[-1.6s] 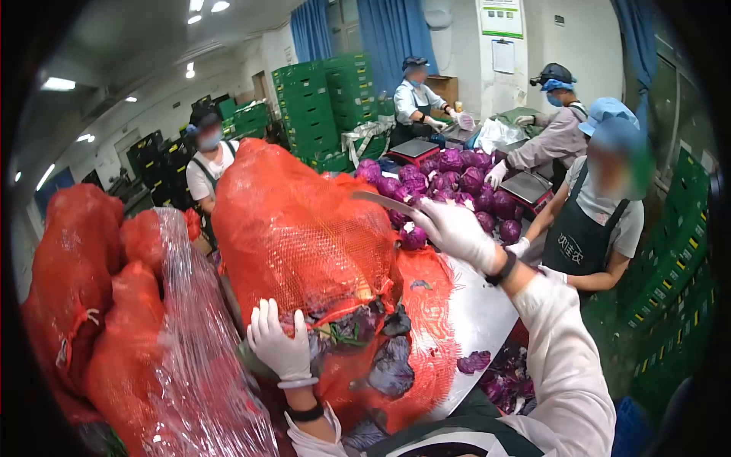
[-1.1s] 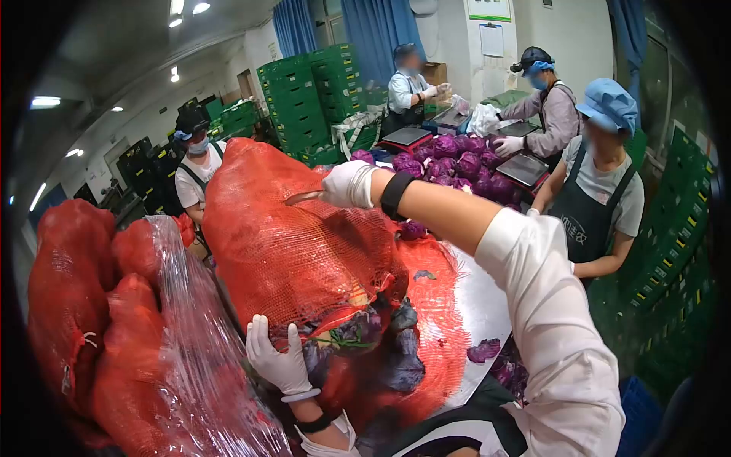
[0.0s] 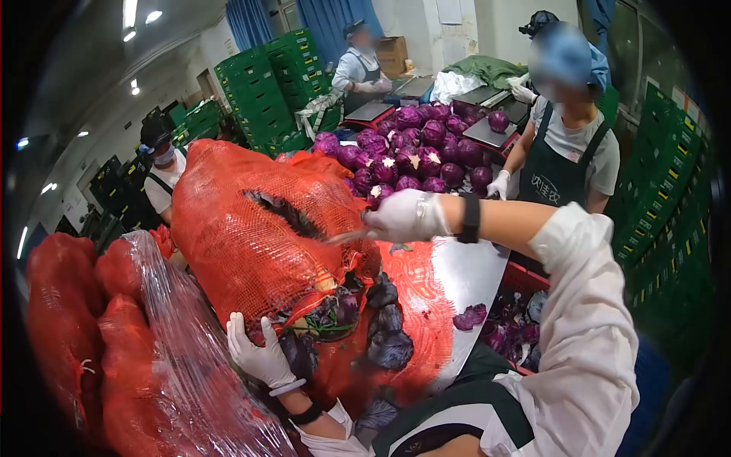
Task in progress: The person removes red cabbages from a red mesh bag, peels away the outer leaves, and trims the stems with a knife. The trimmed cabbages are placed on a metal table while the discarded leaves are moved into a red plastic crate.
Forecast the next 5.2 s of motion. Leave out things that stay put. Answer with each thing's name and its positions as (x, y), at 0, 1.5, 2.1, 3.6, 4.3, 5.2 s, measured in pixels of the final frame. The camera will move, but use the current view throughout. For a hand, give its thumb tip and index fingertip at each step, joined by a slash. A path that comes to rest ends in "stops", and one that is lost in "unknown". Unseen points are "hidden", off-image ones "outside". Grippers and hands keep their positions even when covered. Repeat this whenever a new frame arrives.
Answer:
knife: (348, 236) (411, 295) (463, 306) (457, 354) (456, 356) hidden
red mesh bag of cabbages: (268, 234) (278, 262) stops
red cabbage: hidden (397, 347) (397, 347) (442, 361) (443, 361) (443, 348)
left hand: (262, 319)/(238, 315) (323, 321)/(271, 309) (408, 380)/(387, 357) (453, 377)/(421, 349) (457, 374)/(423, 351) (451, 356)/(423, 331)
right hand: (372, 239)/(383, 227) (417, 320)/(417, 307) (466, 324)/(467, 325) (468, 368)/(471, 366) (471, 372)/(470, 368) (457, 341)/(456, 327)

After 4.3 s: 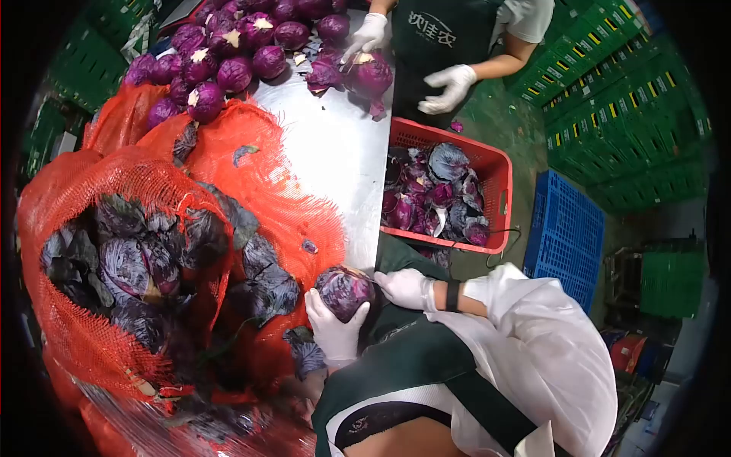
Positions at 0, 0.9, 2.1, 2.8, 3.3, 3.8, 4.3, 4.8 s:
knife: (360, 273) hidden hidden hidden hidden (339, 231) (330, 247) (320, 266)
red cabbage: (345, 292) (338, 278) (329, 289) (324, 291) (326, 292) (324, 306) (321, 293) (328, 281)
pile of purple cabbage leaves: hidden hidden hidden hidden hidden (340, 260) (322, 255) (332, 258)
left hand: (369, 306)/(315, 291) (352, 285)/(304, 266) (346, 298)/(309, 267) (329, 296)/(285, 279) (328, 297)/(285, 289) (330, 327)/(289, 302) (313, 310)/(297, 309) (345, 287)/(297, 270)
right hand: (385, 289)/(382, 283) (351, 268)/(343, 246) (355, 227)/(355, 221) (349, 280)/(339, 253) (343, 252)/(342, 250) (353, 253)/(356, 233) (344, 269)/(341, 247) (339, 273)/(335, 251)

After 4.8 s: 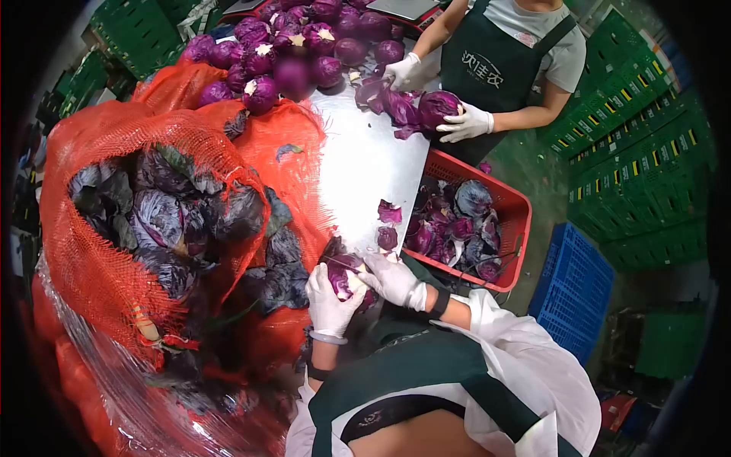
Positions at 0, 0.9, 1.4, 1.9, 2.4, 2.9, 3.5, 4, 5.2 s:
knife: (345, 265) (347, 270) (348, 272) (339, 270) (337, 280) hidden hidden hidden (346, 256)
red cabbage: (348, 281) (343, 295) (340, 296) (354, 296) (333, 296) (314, 311) (347, 290) (335, 291) (340, 280)
pile of purple cabbage leaves: (356, 262) (369, 270) (379, 258) (379, 258) (379, 258) (366, 276) (390, 245) stops
left hand: (363, 290)/(321, 265) (352, 305)/(313, 274) (342, 310)/(307, 282) (367, 303)/(329, 275) (340, 302)/(301, 281) (287, 314)/(285, 295) (356, 316)/(351, 280) (347, 311)/(299, 288) (339, 289)/(301, 272)
right hand: (362, 275)/(360, 255) (382, 260)/(373, 241) (368, 281)/(359, 268) (354, 280)/(364, 271) (348, 302)/(364, 285) (375, 271)/(378, 262) (194, 223)/(178, 210) (337, 292)/(326, 260) (362, 270)/(356, 248)

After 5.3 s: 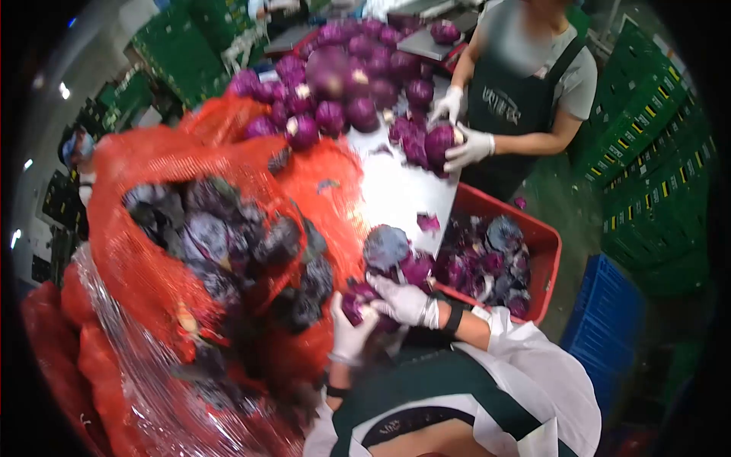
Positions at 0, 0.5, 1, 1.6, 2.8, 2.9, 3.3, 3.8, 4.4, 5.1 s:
knife: hidden hidden hidden hidden hidden hidden hidden (363, 270) (362, 259) (374, 294)
red cabbage: (365, 304) (380, 307) (380, 299) (381, 308) (376, 304) (369, 305) (366, 306) (376, 302) (373, 299) (370, 315)
left hand: (374, 317)/(339, 297) (384, 303)/(349, 277) (385, 307)/(349, 273) (381, 318)/(349, 293) (365, 302)/(347, 285) (357, 300)/(345, 282) (376, 320)/(333, 297) (389, 318)/(355, 279) (386, 298)/(348, 273) (390, 334)/(350, 300)
right hand: (375, 305)/(372, 275) (375, 289)/(372, 271) (377, 257)/(378, 252) (384, 310)/(389, 278) (400, 290)/(396, 277) (409, 285)/(405, 276) (403, 278)/(402, 261) (374, 274)/(378, 267) (367, 262)/(368, 257) (383, 309)/(383, 291)

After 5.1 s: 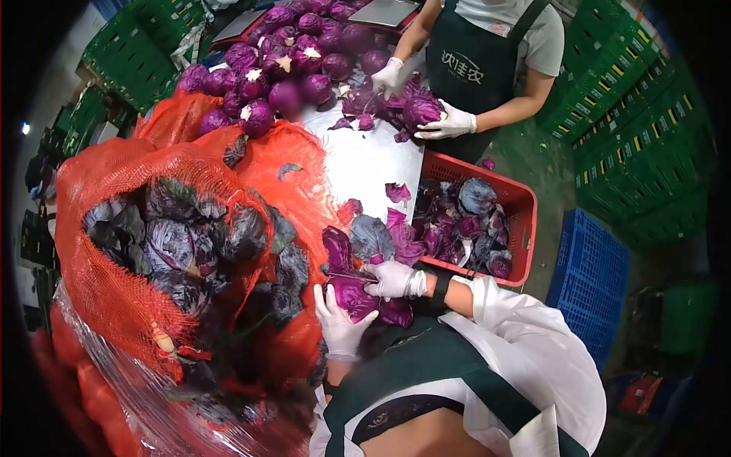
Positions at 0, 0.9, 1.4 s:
knife: (352, 275) (410, 222) hidden
red cabbage: (352, 297) (294, 307) (303, 177)
pile of purple cabbage leaves: (386, 257) (398, 261) (460, 207)
left hand: (375, 314)/(328, 286) (268, 326)/(287, 298) (273, 238)/(291, 213)
right hand: (364, 290)/(361, 270) (407, 251)/(401, 234) (408, 265)/(405, 236)

